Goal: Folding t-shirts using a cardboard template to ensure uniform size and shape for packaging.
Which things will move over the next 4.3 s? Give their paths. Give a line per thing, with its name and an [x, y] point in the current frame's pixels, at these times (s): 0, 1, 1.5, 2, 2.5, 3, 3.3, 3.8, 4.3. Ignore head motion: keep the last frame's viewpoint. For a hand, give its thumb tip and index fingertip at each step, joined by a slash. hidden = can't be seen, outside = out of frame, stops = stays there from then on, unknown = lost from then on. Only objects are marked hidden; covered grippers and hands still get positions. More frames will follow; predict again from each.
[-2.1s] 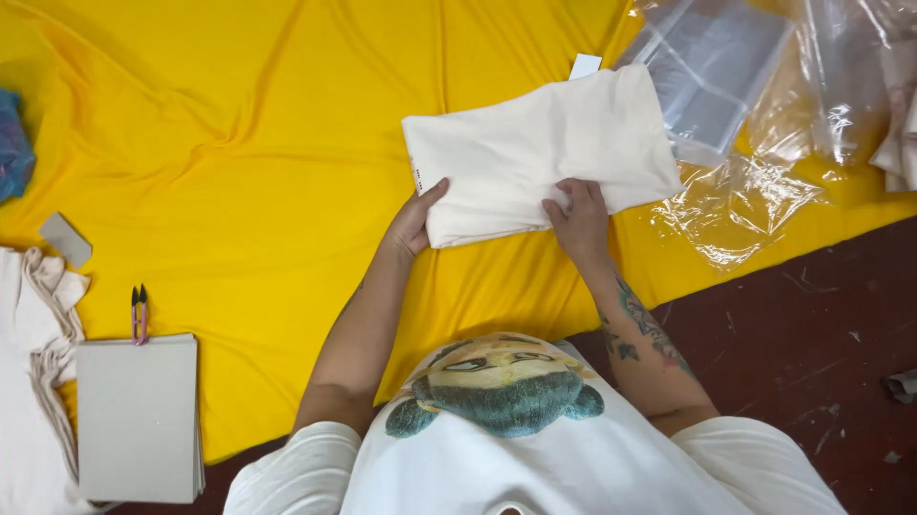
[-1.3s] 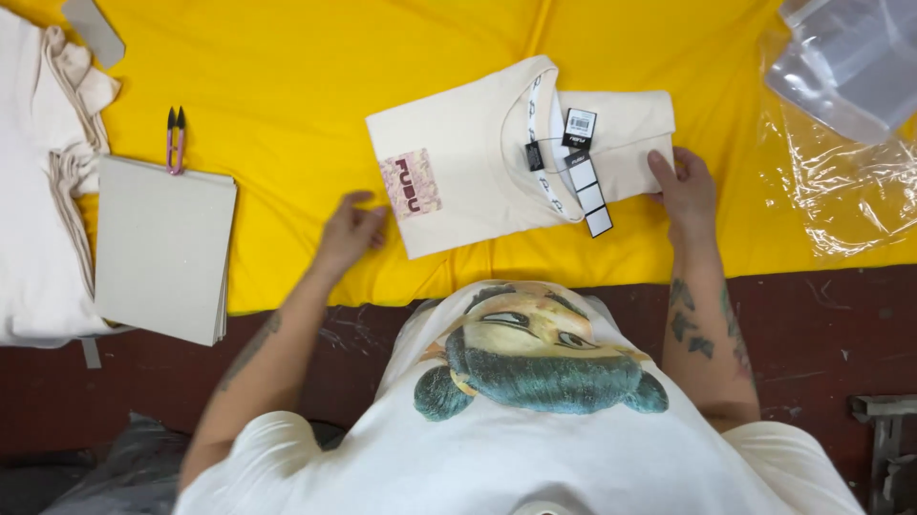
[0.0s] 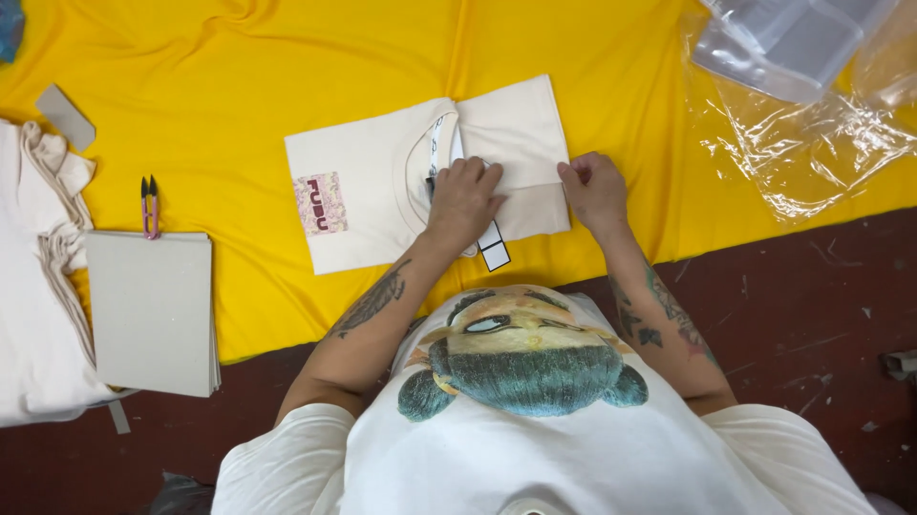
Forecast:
pink thread snips: [149, 206] [149, 206] [142, 184] [363, 168] [486, 200] [499, 197] [499, 194] [499, 189] [503, 188]
left hand: [498, 197]/[499, 172] [392, 188]/[394, 175] [144, 179]/[129, 170] [359, 158]/[368, 127] [490, 194]/[501, 188] [506, 199]/[514, 185] [506, 196]/[515, 184] stops
right hand: [564, 165]/[572, 170] [532, 196]/[535, 196] [529, 198]/[531, 198] [520, 188]/[527, 184] [523, 195]/[528, 193] [532, 192]/[531, 195] stops

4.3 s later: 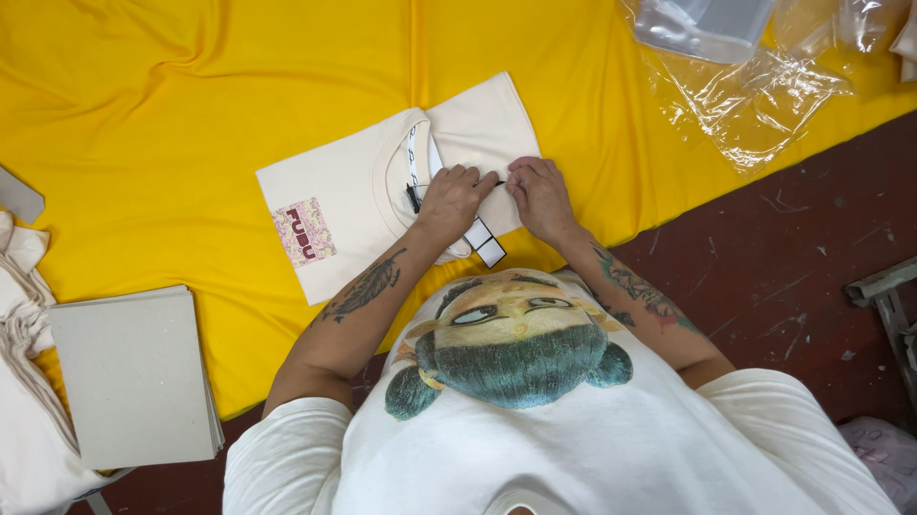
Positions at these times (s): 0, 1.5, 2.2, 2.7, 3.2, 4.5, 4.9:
pink thread snips: [484, 186] [364, 42] stops
left hand: [487, 189]/[495, 177] [491, 162]/[486, 140] [522, 163]/[513, 137] [465, 148]/[483, 143] [498, 145]/[489, 137] [491, 129]/[487, 135] [485, 131]/[482, 131]
right hand: [512, 184]/[513, 189] [531, 184]/[531, 178] [507, 195]/[503, 192] [530, 179]/[535, 160] [500, 193]/[499, 176] [510, 211]/[504, 212] [517, 195]/[526, 164]

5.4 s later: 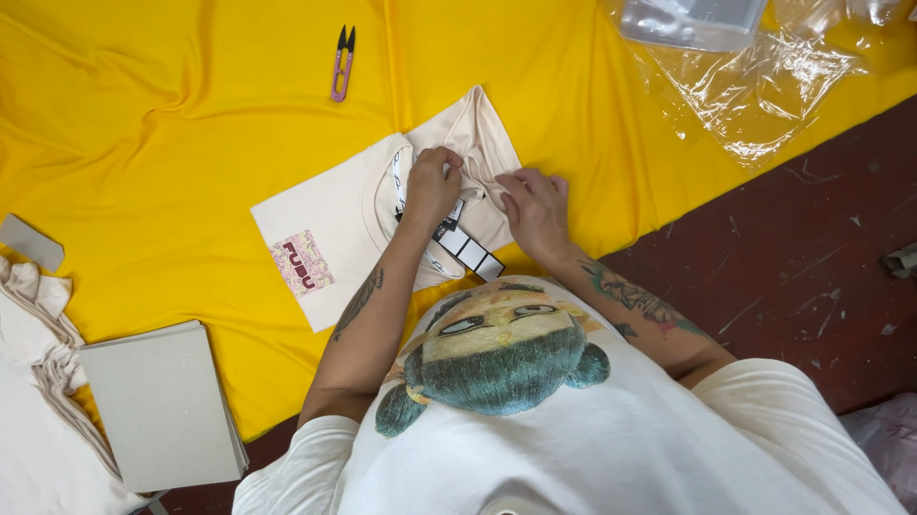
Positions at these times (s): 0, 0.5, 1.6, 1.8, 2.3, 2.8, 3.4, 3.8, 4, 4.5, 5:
cream FUBU t-shirt: [394, 207] [393, 206] [391, 207] [394, 209] [393, 206] [375, 221] [344, 238] [347, 232] [337, 235] [341, 237] [346, 236]
left hand: [454, 170]/[459, 166] [458, 176]/[466, 154] [451, 252]/[463, 204] [451, 241]/[466, 202] [304, 273]/[319, 276] [387, 163]/[383, 156] [393, 200]/[388, 198] [431, 265]/[436, 244] [418, 268]/[427, 248] [412, 235]/[411, 232] [363, 151]/[364, 132]
right hand: [503, 195]/[498, 179] [525, 189]/[527, 157] [490, 168]/[502, 155] [490, 166]/[501, 155] [491, 159]/[502, 147] [433, 187]/[436, 136] [391, 213]/[381, 159] [379, 202]/[388, 157] [398, 203]/[381, 205] [386, 227]/[361, 201] [358, 213]/[335, 187]

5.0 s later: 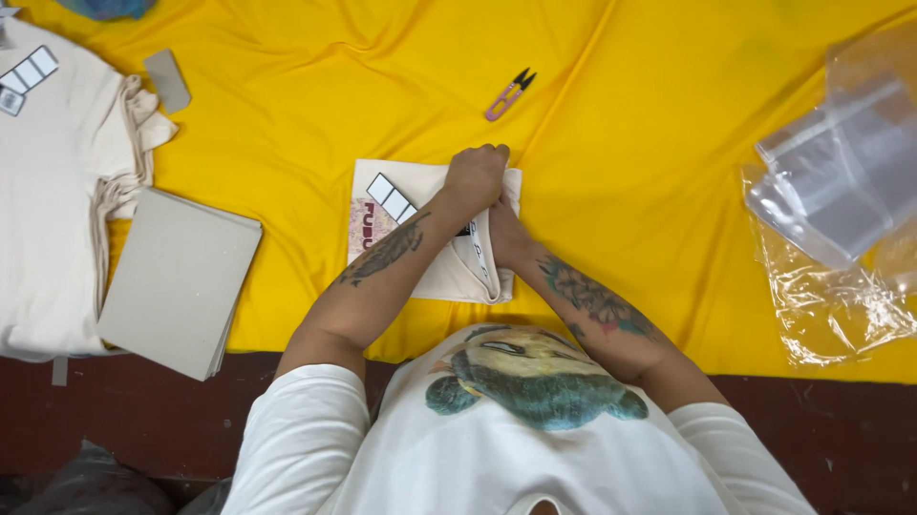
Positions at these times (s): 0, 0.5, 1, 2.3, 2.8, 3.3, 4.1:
cream FUBU t-shirt: [434, 232] [424, 220] [428, 223] [537, 226] stops
left hand: [492, 174]/[501, 160] [511, 174]/[528, 169] [468, 283]/[490, 273] [449, 266]/[460, 269] [465, 156]/[467, 152] [514, 133]/[521, 127] [473, 122]/[466, 117]
right hand: [459, 220]/[452, 188] [536, 110]/[541, 78] [562, 146]/[569, 123] [538, 226]/[550, 190] [474, 298]/[480, 256] [474, 295]/[479, 251] [505, 287]/[510, 253]

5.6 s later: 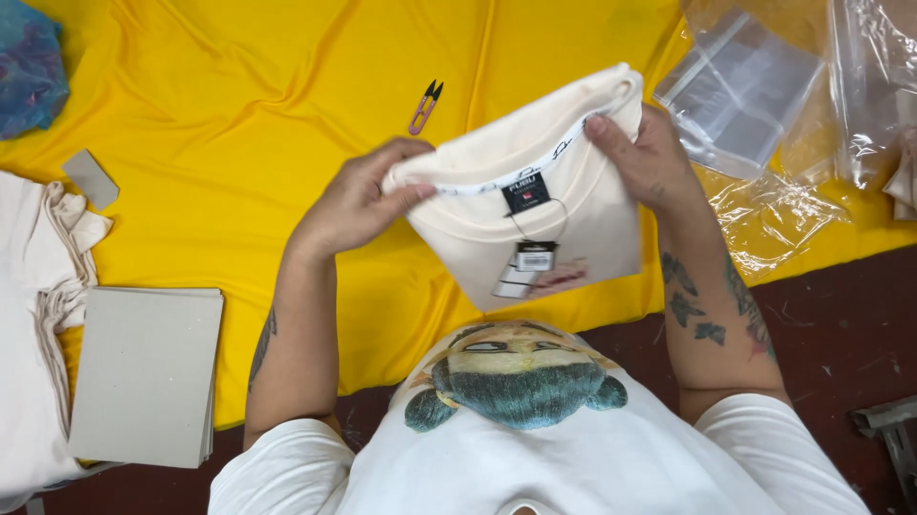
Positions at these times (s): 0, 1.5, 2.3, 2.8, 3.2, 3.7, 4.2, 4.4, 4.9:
cream FUBU t-shirt: [527, 193] [479, 191] outside stops
gray cardboard sheet: [145, 376] [145, 376] [145, 376] [145, 376] [145, 376] [128, 384] [139, 381] [207, 276] [367, 206]
cream FUBU t-shirt: [32, 329] [32, 329] [32, 329] [32, 329] [32, 329] [32, 329] [32, 329] [32, 329] outside
left hand: [430, 187]/[435, 152] [458, 211]/[440, 185] [455, 31]/[431, 20] [253, 343]/[217, 332] [225, 375]/[189, 356] [195, 391]/[184, 377] [176, 403]/[170, 392] [81, 392]/[69, 382] [51, 355]/[43, 352]
right hand: [583, 117]/[580, 129] [634, 182]/[587, 189] [621, 204]/[585, 197] [615, 205]/[583, 196] [556, 221]/[556, 216] [233, 351]/[235, 340] [208, 343]/[233, 327] [248, 277]/[265, 272] [414, 234]/[425, 224]

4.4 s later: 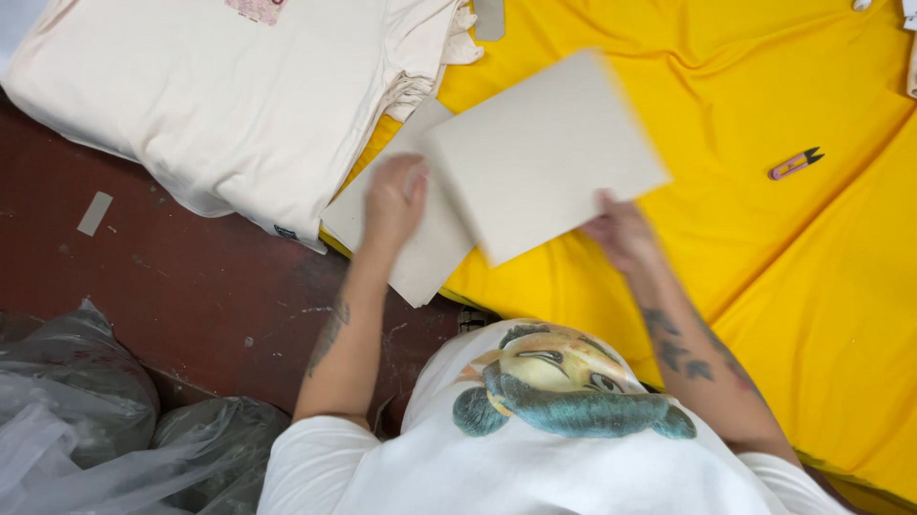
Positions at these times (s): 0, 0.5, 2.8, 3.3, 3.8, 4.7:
gray cardboard sheet: [547, 154] [706, 199] [638, 106] [638, 106] [638, 106] [613, 99]
cream FUBU t-shirt: [215, 93] [204, 70] [898, 192] [814, 331] [801, 302] [873, 262]
left hand: [423, 174]/[421, 158] [366, 116]/[357, 108] [826, 57]/[797, 66] [646, 331]/[618, 303] [573, 257]/[560, 241] [608, 67]/[598, 30]
right hand: [597, 184]/[592, 188] [727, 251]/[741, 250] unknown

